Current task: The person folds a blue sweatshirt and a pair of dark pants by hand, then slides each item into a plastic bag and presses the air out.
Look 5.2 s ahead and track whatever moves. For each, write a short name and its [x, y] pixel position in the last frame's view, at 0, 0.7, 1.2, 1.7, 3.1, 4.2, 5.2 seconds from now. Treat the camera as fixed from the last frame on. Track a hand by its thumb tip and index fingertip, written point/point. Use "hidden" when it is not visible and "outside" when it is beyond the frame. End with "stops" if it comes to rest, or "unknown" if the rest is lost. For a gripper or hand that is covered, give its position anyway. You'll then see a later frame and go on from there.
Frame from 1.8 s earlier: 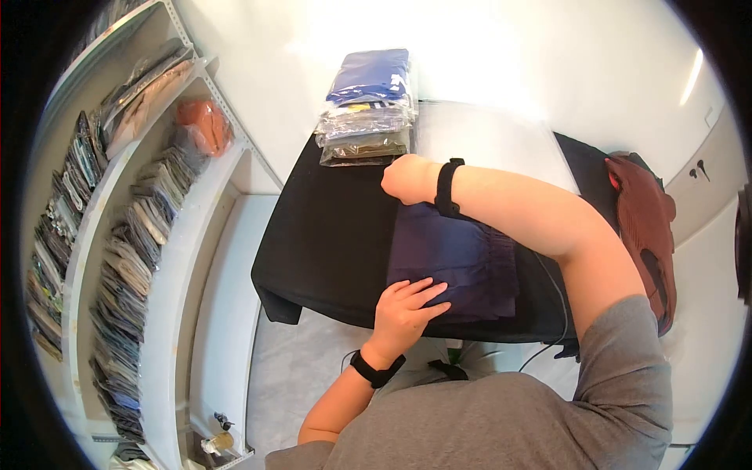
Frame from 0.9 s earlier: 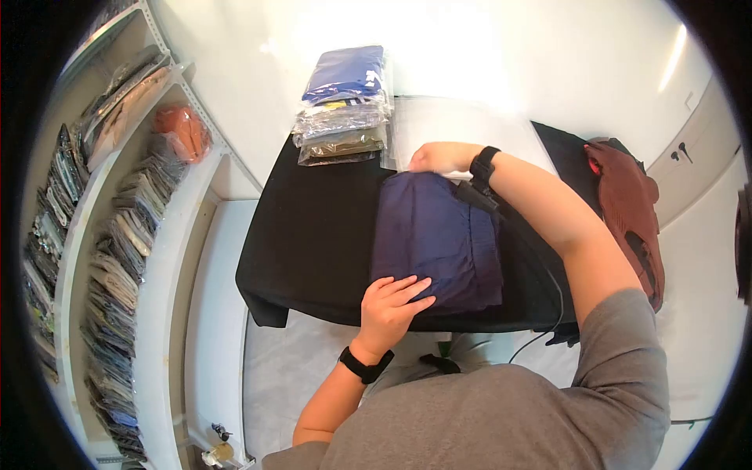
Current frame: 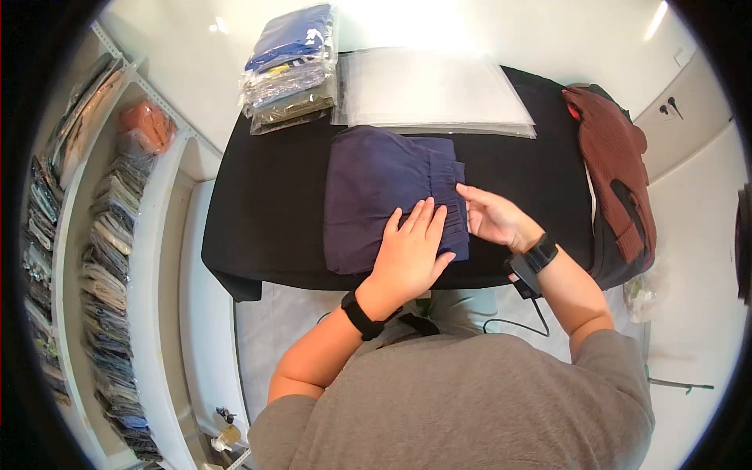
folded navy blue pants: [390, 197] [520, 184] [533, 213] [533, 214] [602, 245] [531, 253] [520, 207]
clear plastic bag: hidden hidden hidden hidden [491, 171] [495, 158] [467, 135]
left hand: [447, 257]/[440, 208] [361, 129]/[364, 112] [360, 122]/[357, 123] [371, 124]/[362, 125] [461, 232]/[458, 197] [451, 200]/[479, 165] [491, 308]/[503, 294]
right hand: [459, 183]/[443, 190] [563, 218]/[544, 204] [559, 238]/[549, 227] [560, 238]/[550, 227] [618, 289]/[612, 271] [565, 261]/[548, 247] [538, 229]/[520, 218]

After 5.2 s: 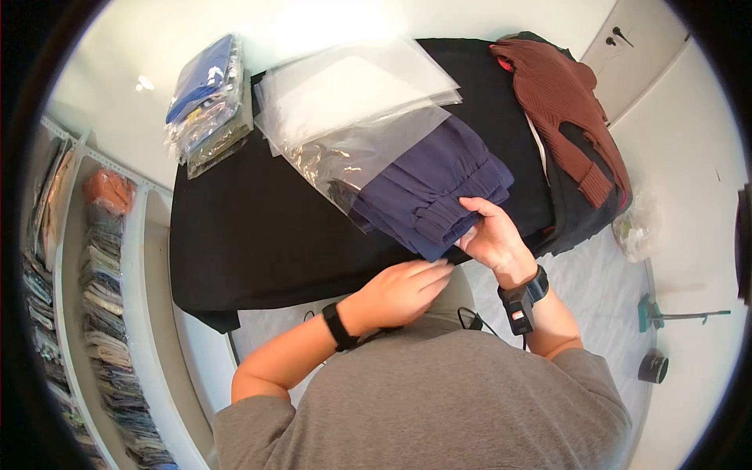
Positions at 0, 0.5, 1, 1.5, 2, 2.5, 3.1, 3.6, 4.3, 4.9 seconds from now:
folded navy blue pants: [425, 182] [392, 169] [344, 134] [328, 113] [337, 113] [344, 119] [352, 119] [356, 156] [358, 163] [356, 166]
clear plastic bag: [362, 123] [346, 118] [362, 140] [359, 138] [364, 141] [363, 160] [365, 153] [370, 199] [369, 202] [367, 182]
left hand: [431, 293]/[440, 277] [448, 245]/[429, 206] [432, 256]/[406, 211] [413, 265]/[400, 231] [410, 265]/[402, 234] [277, 212]/[278, 217] [299, 170]/[300, 185] [286, 251]/[291, 221] [296, 269]/[301, 243] [289, 242]/[300, 244]
right hand: [464, 198]/[445, 190] [428, 196]/[412, 186] [371, 144]/[365, 146] [346, 128]/[340, 127] [358, 127]/[352, 127] [459, 136]/[453, 149] [428, 136]/[432, 144] [474, 206]/[454, 173] [464, 219]/[452, 202] [466, 191]/[456, 204]

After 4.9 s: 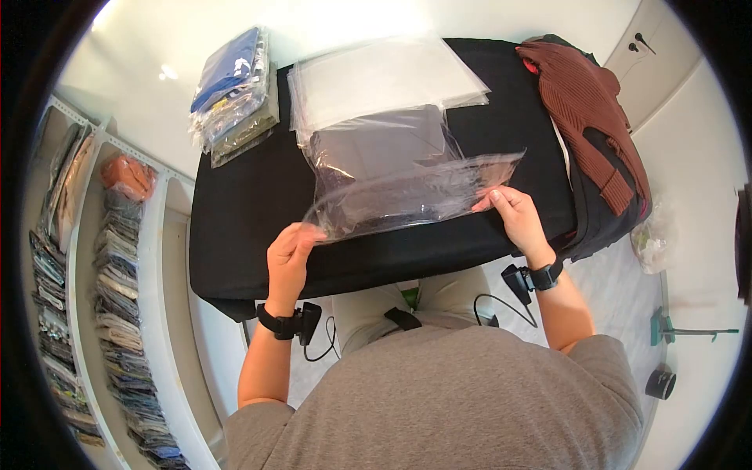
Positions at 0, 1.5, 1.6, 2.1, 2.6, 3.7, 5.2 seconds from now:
clear plastic bag: [394, 179] [381, 166] [381, 165] [385, 164] [383, 162] stops
left hand: [313, 233]/[324, 236] [375, 214]/[379, 169] [374, 213]/[379, 169] [366, 195]/[377, 168] [357, 183]/[369, 152] [364, 211]/[376, 174] [327, 207]/[330, 178]
right hand: [491, 192]/[481, 204] [414, 201]/[403, 171] [413, 199]/[402, 172] [414, 192]/[406, 165] [422, 177]/[403, 152] [412, 202]/[405, 174] [460, 199]/[451, 174]

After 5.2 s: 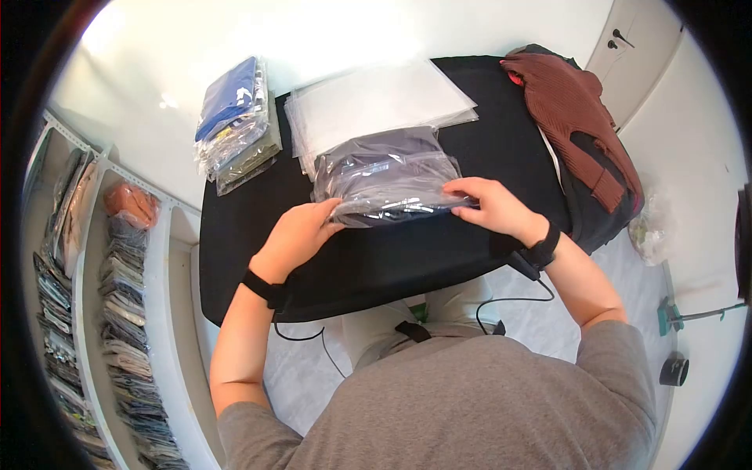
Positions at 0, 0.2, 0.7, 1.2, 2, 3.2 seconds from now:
folded navy blue pants: [388, 176] [395, 175] [372, 151] [383, 212] [380, 216] [340, 196]
clear plastic bag: [388, 179] [395, 172] [369, 149] [383, 212] [380, 216] [340, 196]
left hand: [336, 229]/[337, 201] [308, 179]/[313, 178] [310, 175]/[309, 158] [306, 202]/[306, 217] [299, 178]/[305, 190] [267, 197]/[281, 190]
right hand: [459, 212]/[449, 190] [474, 174]/[462, 149] [432, 157]/[427, 153] [446, 174]/[445, 187] [437, 200]/[445, 201] [454, 174]/[449, 194]

